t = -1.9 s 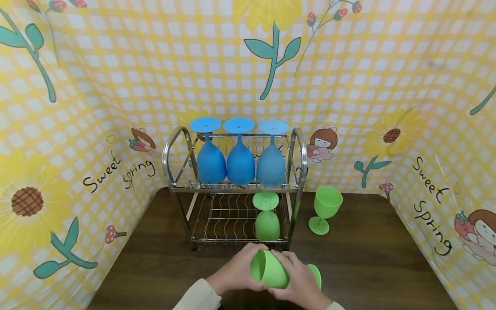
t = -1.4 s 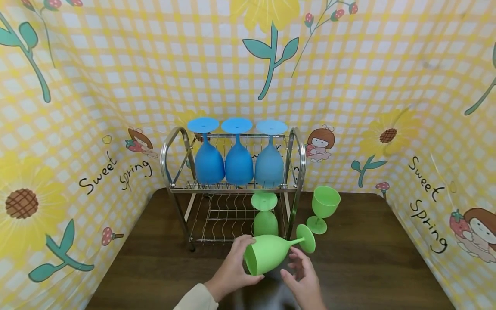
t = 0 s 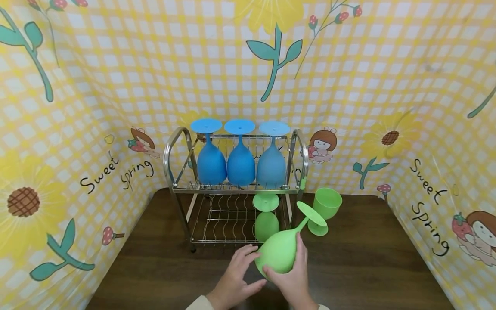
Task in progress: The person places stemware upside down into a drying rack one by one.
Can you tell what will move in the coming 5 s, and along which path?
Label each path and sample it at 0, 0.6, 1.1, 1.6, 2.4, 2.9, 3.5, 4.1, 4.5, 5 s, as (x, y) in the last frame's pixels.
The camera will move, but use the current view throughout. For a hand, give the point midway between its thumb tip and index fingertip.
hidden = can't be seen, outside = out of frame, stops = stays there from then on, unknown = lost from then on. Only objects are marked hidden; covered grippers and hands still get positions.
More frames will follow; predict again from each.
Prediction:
green plastic goblet: (284, 245) (268, 248) (250, 243) (242, 230) (238, 222) stops
left hand: (255, 263) (169, 207) (174, 194) (172, 199) (172, 200) (173, 201) stops
right hand: (272, 247) (256, 252) (238, 248) (231, 237) (228, 226) (228, 223) (226, 220) (227, 218) (227, 219) (231, 219)

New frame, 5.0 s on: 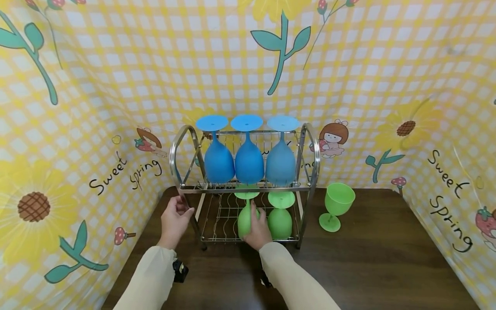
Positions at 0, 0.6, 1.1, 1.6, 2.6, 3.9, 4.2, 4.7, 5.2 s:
green plastic goblet: (337, 204) (337, 204) (337, 204) (337, 204) (337, 204) (335, 214) (330, 239) (314, 254) (306, 263)
left hand: (182, 204) (182, 204) (179, 208) (207, 229) (272, 250) (301, 249) (299, 250) (301, 247) (296, 259)
right hand: (240, 217) (243, 219) (245, 224) (271, 227) (345, 202) (336, 202) (330, 226) (307, 248) (294, 256)

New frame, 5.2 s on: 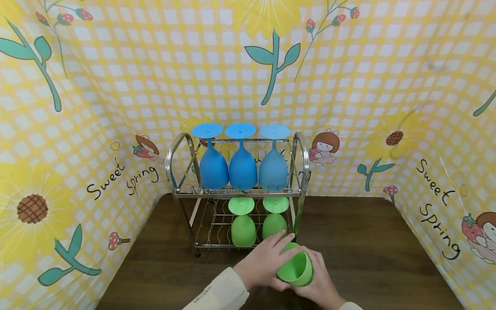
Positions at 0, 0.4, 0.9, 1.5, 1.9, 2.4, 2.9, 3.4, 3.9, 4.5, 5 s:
green plastic goblet: (297, 268) (297, 271) (298, 272) (296, 271) (294, 273) (293, 269) (288, 260) (291, 257) (294, 247) (295, 248) (286, 249)
left hand: (287, 264) (282, 272) (283, 277) (277, 275) (275, 275) (271, 272) (266, 267) (267, 268) (268, 265) (271, 264) (267, 259)
right hand: (285, 261) (284, 266) (285, 269) (282, 268) (279, 269) (278, 267) (280, 256) (285, 252) (280, 247) (285, 240) (271, 248)

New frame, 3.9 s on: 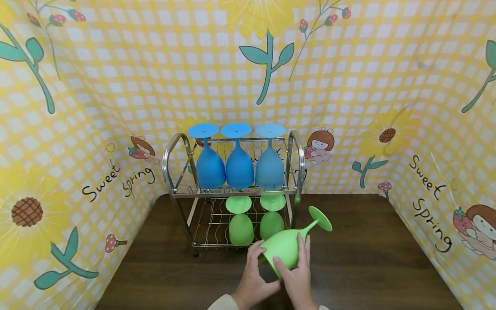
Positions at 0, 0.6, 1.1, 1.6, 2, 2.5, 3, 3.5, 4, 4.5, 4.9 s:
green plastic goblet: (291, 244) (292, 245) (283, 246) (274, 248) (256, 252) (235, 255) (227, 258) (212, 240) (212, 230) (209, 222) (209, 220)
left hand: (266, 263) (269, 262) (265, 257) (240, 251) (181, 212) (170, 199) (173, 205) (175, 207) (175, 210) stops
right hand: (277, 244) (282, 238) (269, 246) (255, 254) (239, 261) (220, 263) (212, 264) (198, 249) (198, 238) (196, 232) (197, 227)

